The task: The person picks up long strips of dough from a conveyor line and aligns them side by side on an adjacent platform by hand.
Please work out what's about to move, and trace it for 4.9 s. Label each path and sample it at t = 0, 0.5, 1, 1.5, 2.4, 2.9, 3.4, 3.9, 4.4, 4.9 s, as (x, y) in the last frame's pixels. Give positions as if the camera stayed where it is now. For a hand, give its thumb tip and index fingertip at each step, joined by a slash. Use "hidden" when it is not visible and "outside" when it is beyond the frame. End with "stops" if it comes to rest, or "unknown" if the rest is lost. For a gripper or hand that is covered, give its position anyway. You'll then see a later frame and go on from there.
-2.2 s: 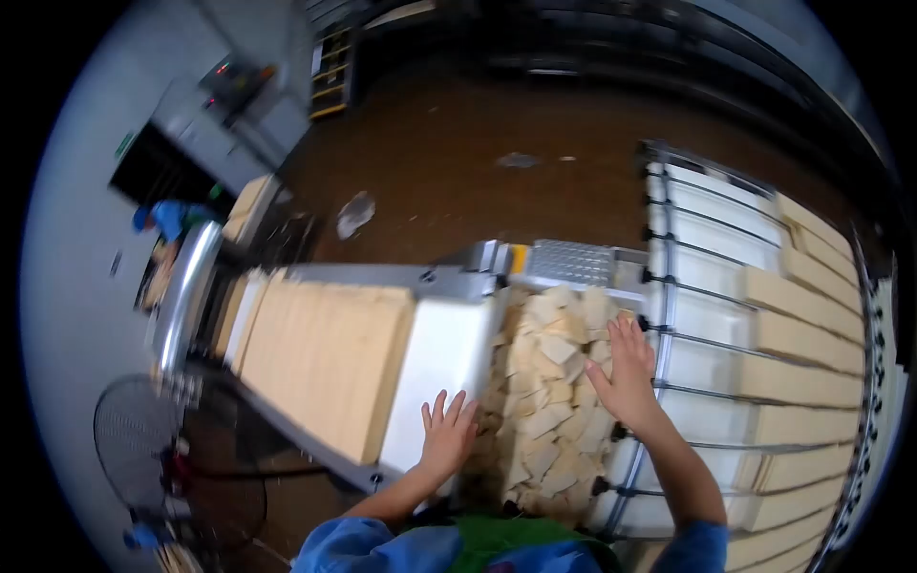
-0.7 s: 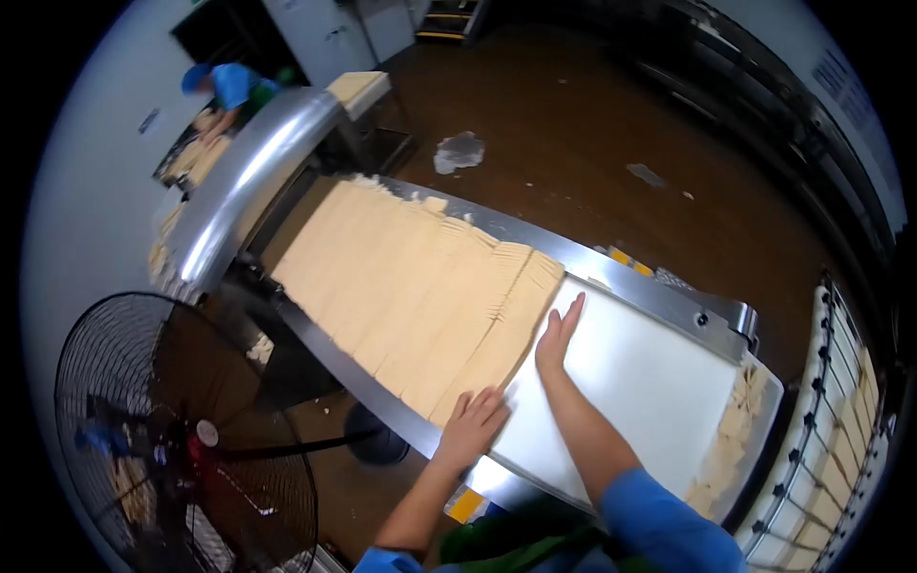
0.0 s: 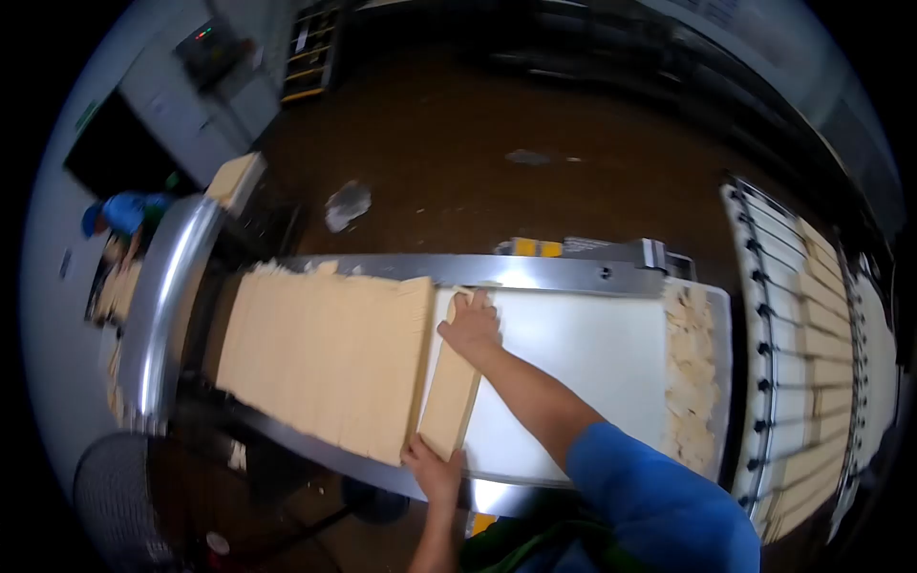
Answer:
long stacked dough strip: (453, 384) (618, 397) (753, 430) (778, 432) (816, 434) stops
long stacked dough strip: (411, 368) (411, 368) (411, 368) (411, 368) (411, 368) (459, 380) (580, 389) (775, 408) (800, 403) (806, 401)
left hand: (461, 453)/(418, 434) (621, 459)/(604, 429) (774, 467)/(793, 428) (775, 454)/(791, 425) (469, 466)/(427, 458) (478, 452)/(429, 436) (552, 466)/(521, 431) (731, 428)/(747, 395) (781, 413)/(794, 390) (782, 407)/(789, 382)
right hand: (446, 324)/(464, 298) (703, 370)/(729, 367) (809, 428)/(805, 435) (815, 424)/(819, 428) (649, 379)/(664, 349) (451, 320)/(465, 288) (596, 338)/(628, 317) (802, 392)/(804, 401) (818, 392)/(813, 398) (818, 387)/(825, 395)

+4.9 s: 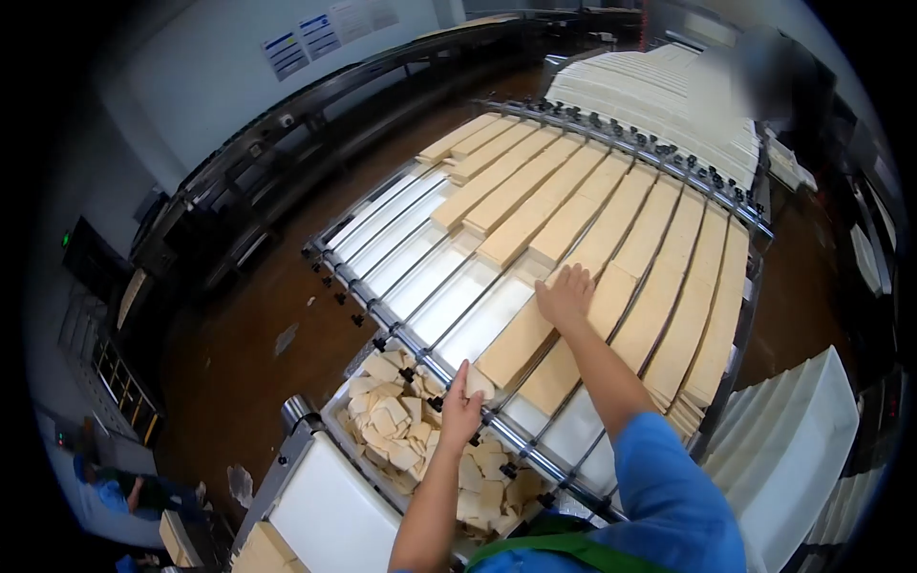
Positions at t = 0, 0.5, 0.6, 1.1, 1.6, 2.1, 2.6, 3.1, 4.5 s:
long stacked dough strip: (521, 334) (544, 309) stops
long stacked dough strip: hidden outside outside outside (291, 568) (349, 473) (450, 346) (479, 318) (508, 305)
left hand: (479, 394)/(463, 362) (363, 540)/(342, 538) outside outside outside (366, 521)/(328, 506) (408, 408)/(384, 379) (442, 375)/(425, 349) outside
right hand: (542, 281)/(571, 263) (440, 365)/(449, 334) (396, 417)/(392, 388) (281, 544)/(270, 521) (281, 529)/(280, 502) (377, 407)/(414, 378) (507, 275)/(521, 276) (499, 276)/(528, 258) (301, 568)/(288, 553)

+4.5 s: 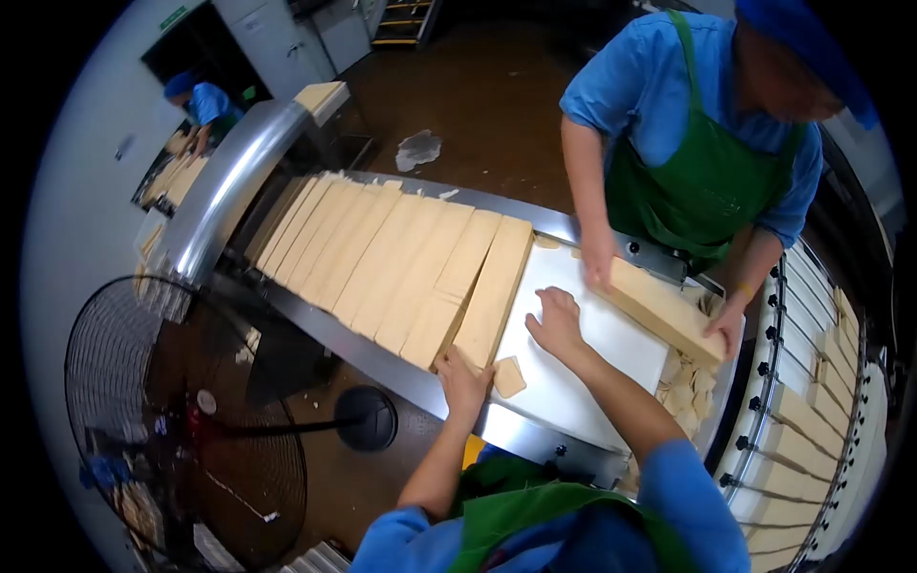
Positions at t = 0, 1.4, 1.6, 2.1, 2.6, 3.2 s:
long stacked dough strip: (493, 292) (724, 480) (724, 550) (704, 572) (720, 570) outside
left hand: (491, 369)/(452, 344) (686, 482)/(716, 470) (684, 550)/(705, 558) outside outside (694, 547)/(708, 546)
right hand: (530, 316)/(540, 291) (771, 488)/(773, 496) (759, 550)/(753, 554) (734, 562)/(731, 562) (744, 565)/(749, 565) outside/(713, 569)

